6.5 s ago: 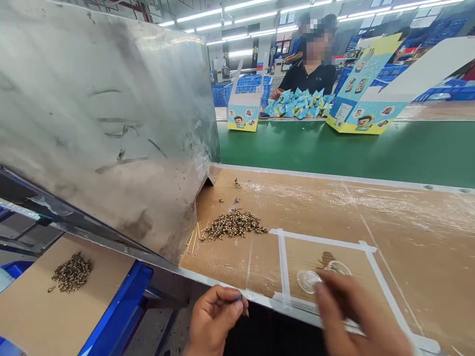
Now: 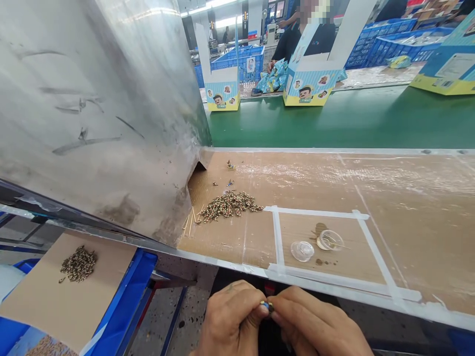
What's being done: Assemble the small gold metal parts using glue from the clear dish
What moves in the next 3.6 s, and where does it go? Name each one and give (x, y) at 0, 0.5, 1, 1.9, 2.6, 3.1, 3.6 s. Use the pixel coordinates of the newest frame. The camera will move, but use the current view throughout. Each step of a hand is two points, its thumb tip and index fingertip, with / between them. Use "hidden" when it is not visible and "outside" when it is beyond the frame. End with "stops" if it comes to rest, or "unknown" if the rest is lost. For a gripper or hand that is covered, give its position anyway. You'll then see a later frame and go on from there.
left hand: (263, 306)/(268, 320) (265, 305)/(267, 323) (264, 304)/(266, 325) (265, 306)/(264, 327) (267, 304)/(265, 325) (269, 312)/(268, 327) (265, 313)/(264, 330)

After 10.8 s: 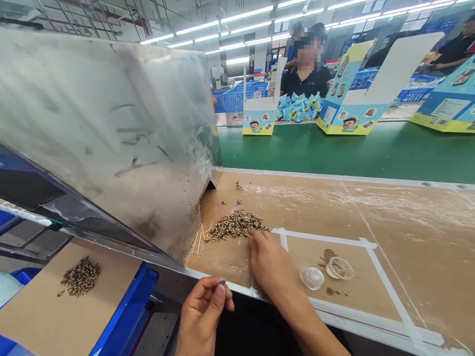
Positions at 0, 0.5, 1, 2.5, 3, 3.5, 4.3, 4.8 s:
small blue part: (223, 283) (216, 287) (247, 273) (268, 294) (273, 300) (276, 308) (277, 309) (279, 313)
small gold metal part: hidden (244, 256) (253, 280) (273, 292) hidden hidden (281, 306) (283, 309)
left hand: (225, 287)/(223, 286) (218, 285)/(220, 288) (251, 273)/(251, 277) (271, 294)/(271, 304) (272, 299)/(281, 309) (274, 306)/(281, 318) (273, 311)/(277, 320) (274, 317)/(281, 326)
right hand: (255, 243)/(248, 241) (249, 259)/(247, 266) (258, 289)/(251, 295) (278, 297)/(275, 313) unknown

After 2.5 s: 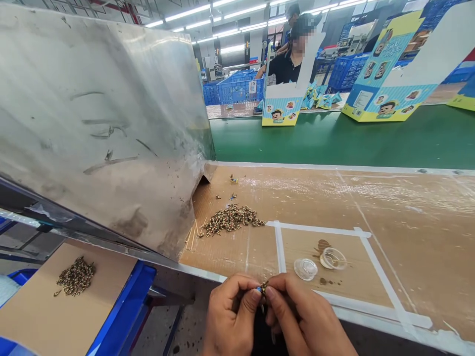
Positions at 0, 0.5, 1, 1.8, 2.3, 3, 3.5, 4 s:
small blue part: (259, 289) (264, 295) (267, 302) (269, 303) (270, 307) (267, 308) (265, 305) (266, 316)
small gold metal part: (264, 287) hidden hidden (272, 300) (274, 304) (271, 305) (272, 306) (272, 316)
left hand: (262, 289)/(263, 298) (263, 294)/(271, 304) (265, 301)/(272, 312) (264, 306)/(269, 314) (266, 312)/(271, 320) (264, 314)/(271, 318) (263, 310)/(270, 315) (264, 319)/(270, 319)

